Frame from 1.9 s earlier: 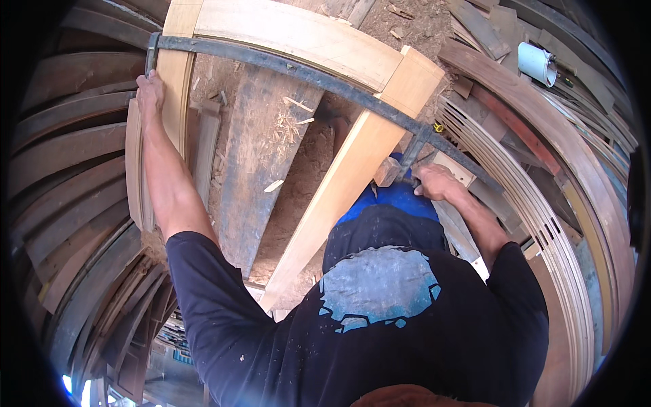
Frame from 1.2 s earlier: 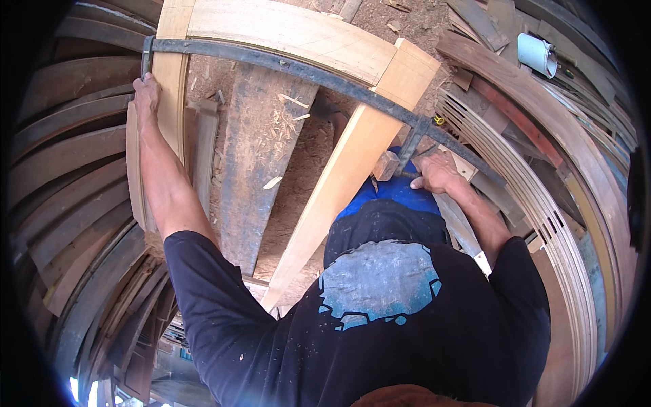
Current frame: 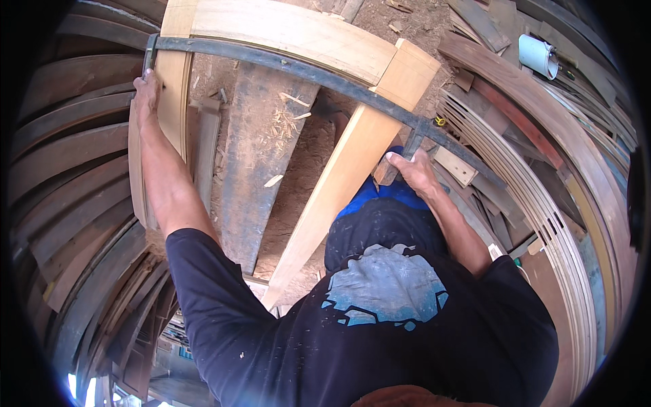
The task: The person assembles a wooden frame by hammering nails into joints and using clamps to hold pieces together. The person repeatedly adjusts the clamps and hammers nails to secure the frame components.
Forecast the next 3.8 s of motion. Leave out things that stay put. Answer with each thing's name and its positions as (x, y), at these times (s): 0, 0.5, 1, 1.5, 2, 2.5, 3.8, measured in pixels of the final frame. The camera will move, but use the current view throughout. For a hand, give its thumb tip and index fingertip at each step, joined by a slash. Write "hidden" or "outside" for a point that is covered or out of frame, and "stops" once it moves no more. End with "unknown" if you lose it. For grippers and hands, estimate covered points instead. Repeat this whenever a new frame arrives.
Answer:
left hand: (147, 72)/(140, 84) (146, 73)/(145, 82) (147, 72)/(146, 80) (147, 70)/(153, 82) (150, 73)/(149, 80) (148, 71)/(145, 83) (151, 73)/(143, 85)
right hand: (389, 154)/(397, 153) (417, 174)/(417, 155) (424, 188)/(419, 170) (419, 190)/(420, 170) (415, 171)/(410, 156) (407, 132)/(397, 128) (457, 38)/(426, 40)

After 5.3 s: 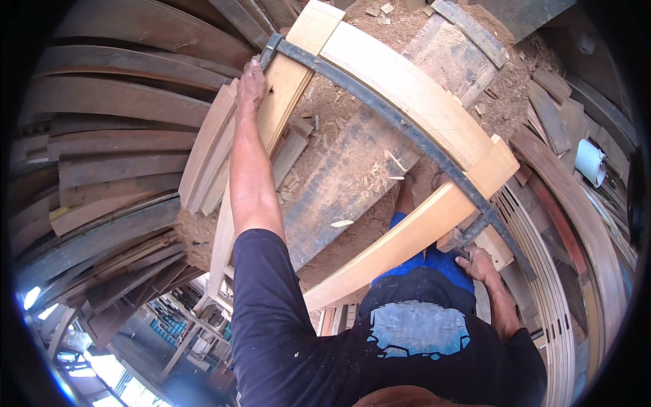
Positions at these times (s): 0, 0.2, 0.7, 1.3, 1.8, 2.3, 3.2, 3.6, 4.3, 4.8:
long metal bar clamp: (409, 129) (409, 129) (424, 144) (427, 146) (426, 148) (424, 148) (406, 131) (421, 146) (419, 148) (415, 152)
right hand: (460, 261)/(463, 252) (458, 260)/(462, 253) (461, 261)/(461, 249) (470, 265)/(466, 252) (475, 216)/(465, 215) (481, 207)/(480, 206) (490, 208)/(493, 207) (473, 231)/(474, 230) (456, 253)/(465, 240) (455, 250)/(457, 237)

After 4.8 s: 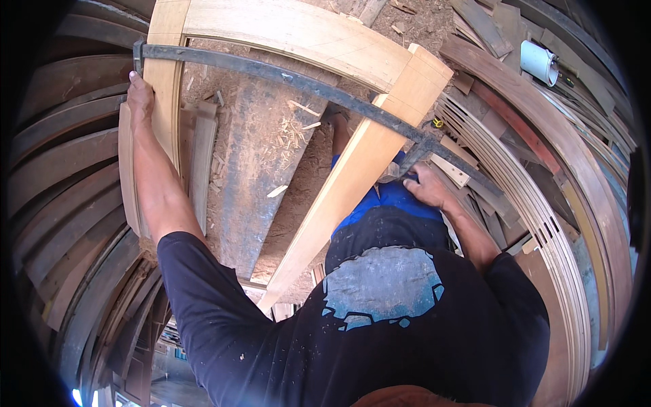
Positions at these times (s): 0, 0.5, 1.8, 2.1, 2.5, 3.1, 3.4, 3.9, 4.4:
long metal bar clamp: (328, 91) (327, 92) (330, 89) (334, 90) (322, 78) (342, 78) (343, 83) (347, 81) (351, 79)
left hand: (133, 70)/(141, 79) (131, 71)/(140, 81) (129, 71)/(136, 80) (132, 68)/(135, 74) (152, 69)/(135, 73) (377, 184)/(382, 183) (371, 165)/(373, 146) (373, 162)/(372, 145) (380, 164)/(376, 147)
right hand: (408, 180)/(406, 165) (411, 181)/(409, 165) (407, 188)/(414, 174) (404, 194)/(412, 191) (402, 180)/(407, 166) (398, 182)/(400, 173) (399, 181)/(399, 167) (407, 177)/(407, 162) (402, 179)/(404, 168)

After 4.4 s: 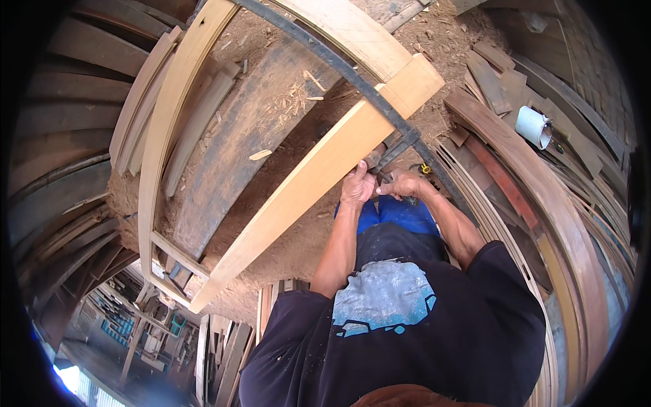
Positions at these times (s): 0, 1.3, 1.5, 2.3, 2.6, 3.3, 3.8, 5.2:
long metal bar clamp: (360, 83) (343, 69) (348, 70) (348, 71) (348, 69) (352, 74) stops
left hand: (364, 161)/(364, 148) (355, 150)/(353, 138) stops
right hand: (381, 190)/(384, 182) (379, 183)/(387, 175) (380, 183)/(385, 174) (377, 177)/(384, 169) (374, 180)/(381, 170) (376, 180)/(384, 166) (377, 179)/(387, 171) (379, 185)/(385, 178)

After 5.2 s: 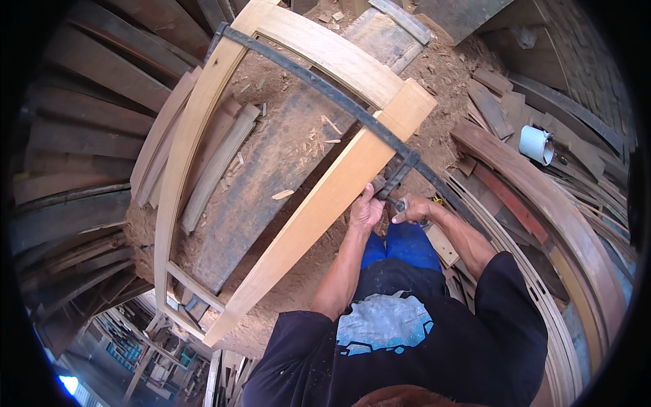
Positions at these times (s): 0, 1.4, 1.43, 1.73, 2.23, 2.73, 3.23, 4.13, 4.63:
long metal bar clamp: (364, 117) (341, 105) (334, 99) (271, 133) stops
left hand: (369, 186)/(370, 175) (362, 215)/(359, 210) (357, 224)/(350, 217) (317, 267)/(321, 266) (350, 277)/(358, 273) (314, 310)/(317, 307) (324, 300)/(329, 298) (233, 307)/(216, 303) (242, 298)/(234, 284)
right hand: (394, 219)/(399, 213) (404, 206)/(414, 191) (405, 205)/(415, 187) (339, 189)/(340, 174) (297, 243)/(285, 232) (286, 249)/(285, 237) (256, 289)/(259, 284) (228, 273)/(233, 270) (196, 309)/(197, 300)

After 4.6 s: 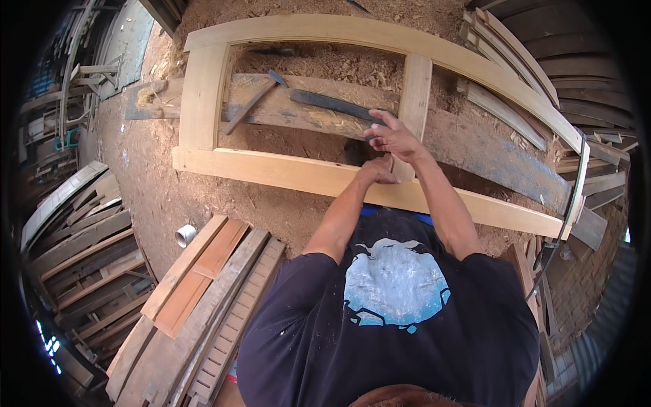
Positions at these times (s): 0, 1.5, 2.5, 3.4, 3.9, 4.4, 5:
small wooden-handled hammer: (255, 100) (306, 107) (393, 232) (398, 223) (466, 251) (423, 201) (422, 199)
left hand: (397, 182)/(389, 157) (303, 131)/(297, 126) (385, 141)/(381, 143) (381, 137)/(382, 143) (390, 145)/(388, 152) (390, 150)/(384, 162) (390, 149)/(384, 162)
right hand: (375, 124)/(372, 116) (354, 154)/(354, 151) (399, 221)/(394, 217) (401, 208)/(397, 207) (453, 254)/(463, 251) (419, 219)/(426, 208) (419, 217)/(423, 206)

